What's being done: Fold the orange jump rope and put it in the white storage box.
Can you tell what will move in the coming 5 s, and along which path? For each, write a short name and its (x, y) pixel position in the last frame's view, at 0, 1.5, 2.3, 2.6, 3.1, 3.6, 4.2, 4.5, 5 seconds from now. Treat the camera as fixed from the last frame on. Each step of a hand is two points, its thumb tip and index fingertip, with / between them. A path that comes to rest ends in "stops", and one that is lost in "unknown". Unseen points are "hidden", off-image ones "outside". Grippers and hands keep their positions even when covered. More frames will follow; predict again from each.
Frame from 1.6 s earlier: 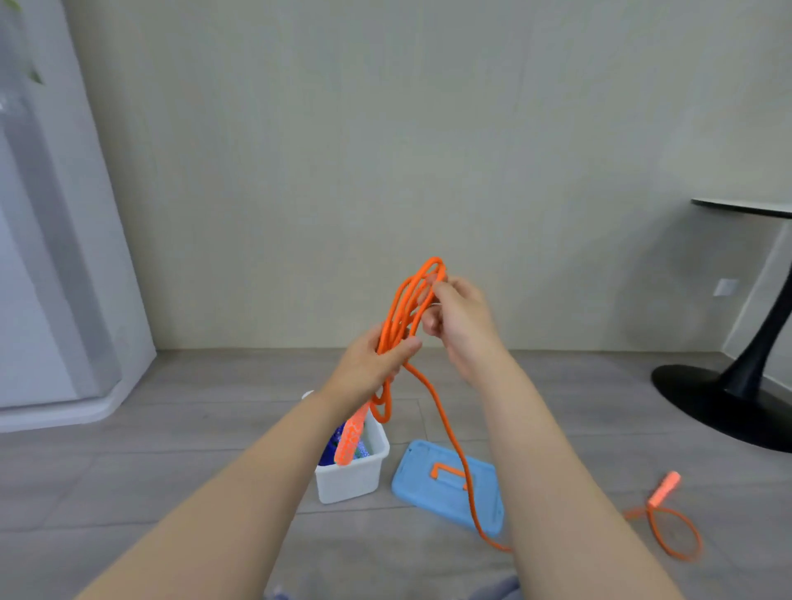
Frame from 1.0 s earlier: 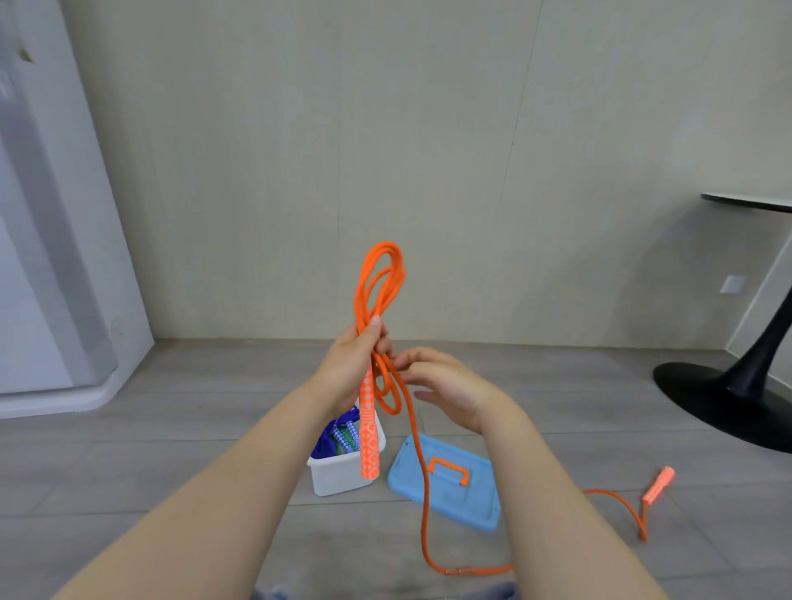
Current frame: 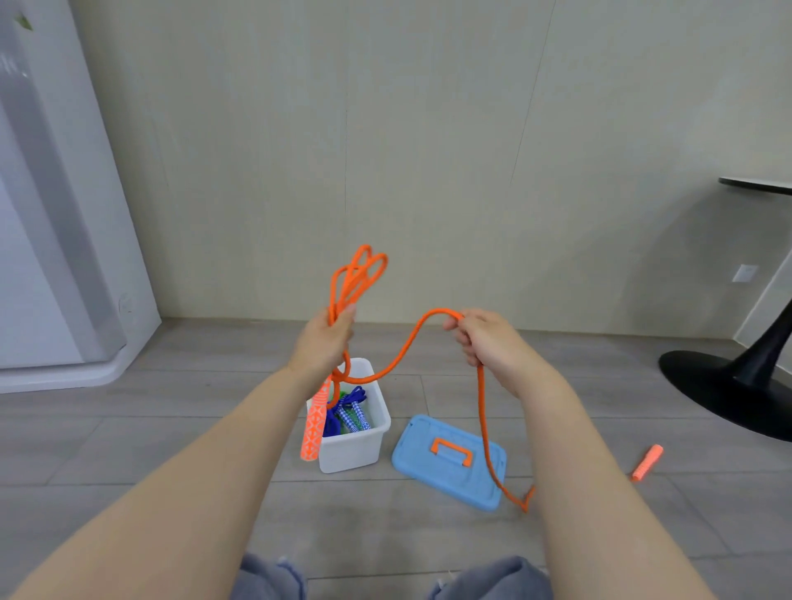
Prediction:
orange jump rope: (340, 312) (394, 331) (372, 334) (400, 343) (391, 346) (345, 287) (357, 329) (379, 335) (375, 336)
left hand: (351, 306)/(352, 322) (422, 345)/(421, 338) (384, 342)/(383, 353) (432, 362)/(430, 359) (413, 349)/(407, 370) (370, 285)/(371, 303) (373, 330)/(377, 339) (398, 338)/(404, 340) (394, 341)/(391, 360)
right hand: (463, 322)/(445, 329) (433, 325)/(428, 338) (450, 297)/(439, 301) (444, 286)/(434, 285) (453, 307)/(443, 315) (414, 458)/(416, 459) (433, 333)/(429, 347) (424, 335)/(424, 340) (426, 324)/(416, 326)

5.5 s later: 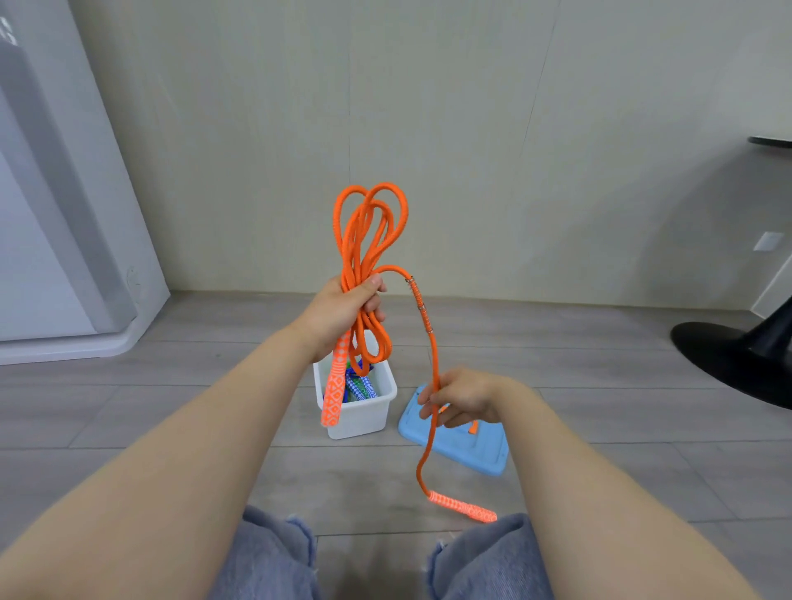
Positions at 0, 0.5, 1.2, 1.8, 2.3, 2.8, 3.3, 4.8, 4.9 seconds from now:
orange jump rope: (356, 275) (380, 304) (379, 281) (381, 299) (368, 353) (398, 329) (365, 352) (379, 316) (381, 312)
left hand: (378, 276)/(384, 289) (400, 309)/(406, 317) (401, 287)/(399, 302) (401, 317)/(382, 333) (344, 365)/(341, 346) (390, 343)/(381, 338) (358, 372)/(351, 379) (388, 341)/(401, 316) (386, 340)/(401, 315)
right hand: (431, 402)/(421, 404) (415, 299)/(425, 304) (418, 344)/(403, 326) (447, 391)/(461, 403) (400, 310)/(407, 320) (378, 396)/(387, 425) (372, 360)/(373, 375) (396, 359)/(397, 330) (396, 353)/(397, 327)

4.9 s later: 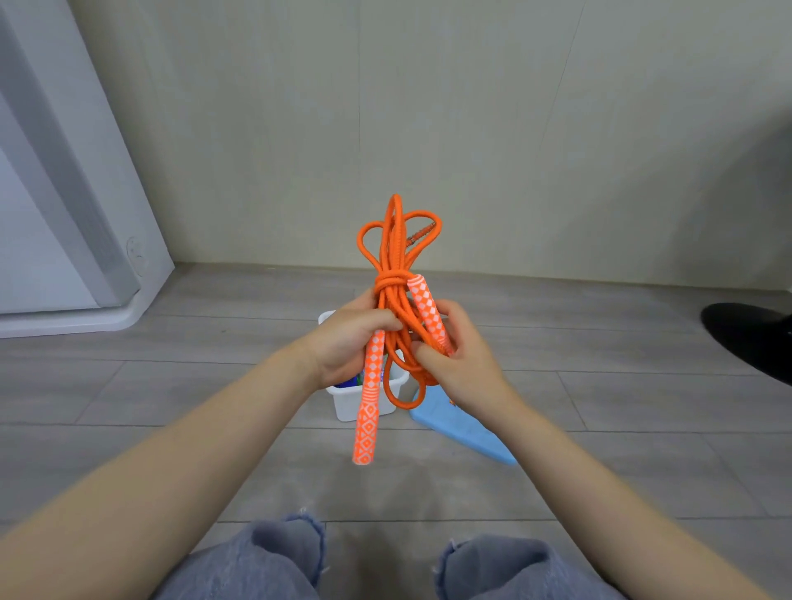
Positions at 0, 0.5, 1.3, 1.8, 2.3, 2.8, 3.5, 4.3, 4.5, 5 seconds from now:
orange jump rope: (395, 297) (412, 294) (420, 302) (413, 306) (418, 308) (422, 314) (414, 301) (386, 293) (385, 288) (392, 290)
left hand: (401, 329)/(418, 300) (418, 334)/(426, 294) (407, 333)/(432, 290) (422, 337)/(430, 293) (424, 338)/(430, 291) (431, 305)/(444, 310) (413, 305)/(420, 303) (382, 274)/(391, 280) (377, 273)/(394, 274) (382, 271)/(401, 282)
right hand: (412, 345)/(414, 314) (427, 337)/(424, 309) (425, 331)/(425, 305) (414, 336)/(416, 311) (422, 323)/(419, 319) (419, 345)/(432, 324) (427, 356)/(425, 344) (414, 338)/(405, 297) (399, 335)/(404, 303) (381, 343)/(387, 332)

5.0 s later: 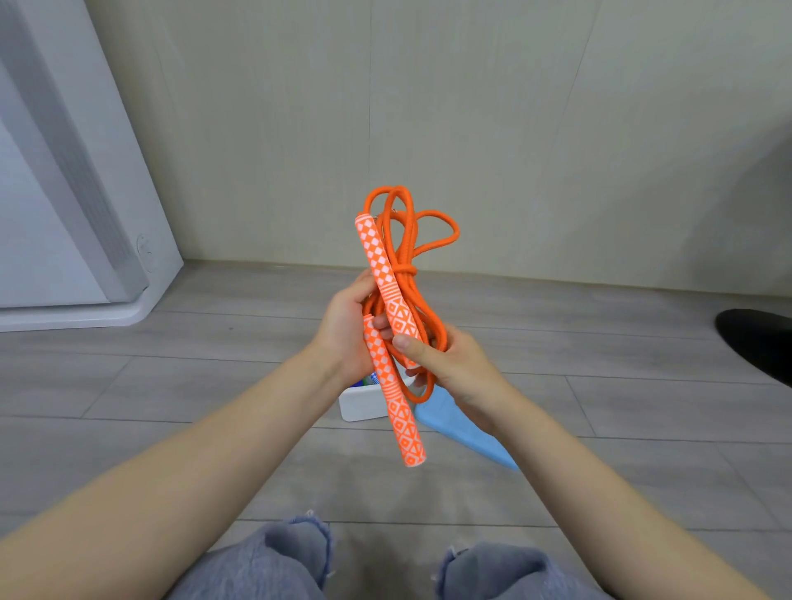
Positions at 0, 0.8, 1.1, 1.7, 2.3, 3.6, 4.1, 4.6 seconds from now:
orange jump rope: (401, 291) (403, 296) (403, 297) (404, 296) (406, 332) (340, 331) (343, 336) (355, 312)
left hand: (391, 272)/(410, 283) (388, 280)/(408, 277) (390, 277)/(407, 276) (393, 284)/(404, 286) (424, 315)/(429, 324) (323, 300)/(328, 319) (314, 304)/(320, 318) (332, 270)/(334, 292)
right hand: (388, 344)/(395, 333) (404, 334)/(438, 333) (419, 339)/(439, 339) (424, 357)/(413, 332) (416, 358)/(444, 382) (440, 355)/(477, 388) (460, 371)/(497, 398) (410, 393)/(418, 336)

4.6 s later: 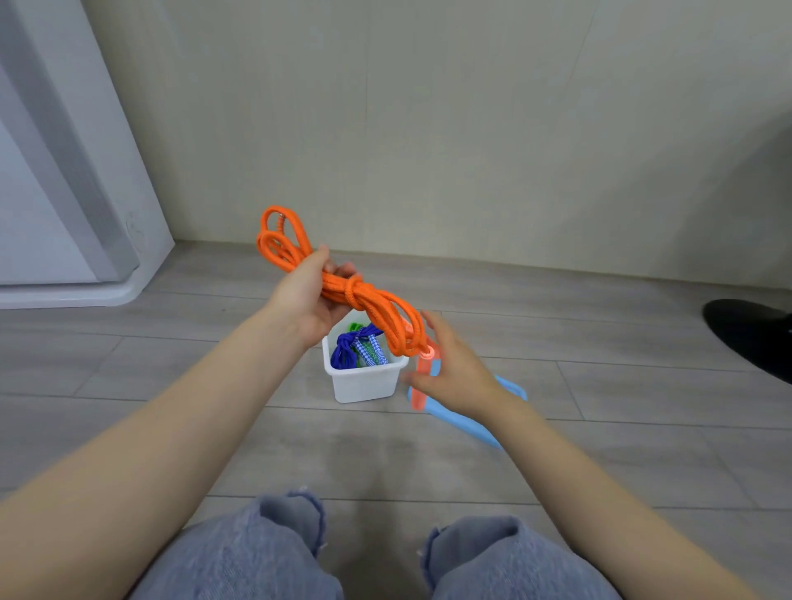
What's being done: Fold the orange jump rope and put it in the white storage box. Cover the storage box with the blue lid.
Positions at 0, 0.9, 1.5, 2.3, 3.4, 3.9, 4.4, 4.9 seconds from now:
orange jump rope: (351, 292) (376, 308) (367, 299) (361, 321) (369, 338) (361, 334) stops
blue lid with orange handle: (463, 416) (463, 416) (463, 416) (463, 416) (463, 416) (453, 366) (454, 384) (447, 373)
left hand: (328, 249)/(329, 271) (334, 292)/(339, 295) (351, 320)/(360, 311) (348, 359)/(353, 326) (358, 355)/(362, 340) (398, 350)/(400, 336) (400, 369)/(411, 351) (399, 368)/(410, 349)
right hand: (404, 373)/(413, 317) (424, 348)/(432, 355) (381, 317)/(382, 318) (385, 337)/(383, 337) (418, 327)/(410, 317) (457, 395)/(460, 378) (454, 403)/(467, 387) (454, 379)/(459, 382)

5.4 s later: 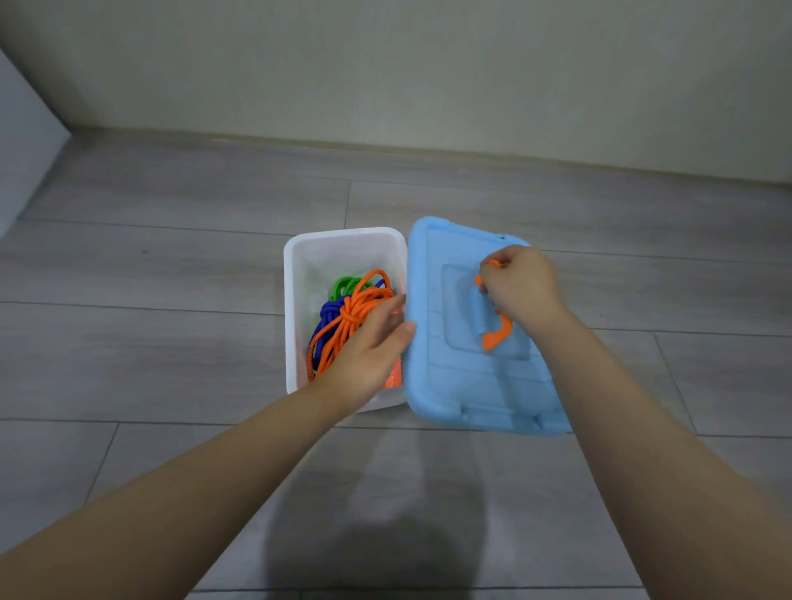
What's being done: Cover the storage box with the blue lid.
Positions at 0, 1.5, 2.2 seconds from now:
blue lid with orange handle: (486, 324) (377, 314) (385, 324)
white storage box: (348, 319) (375, 354) (379, 367)
left hand: (410, 324)/(416, 298) (346, 345)/(354, 346) (274, 317)/(286, 322)
right hand: (491, 271)/(480, 280) (461, 306)/(458, 324) (471, 309)/(464, 300)

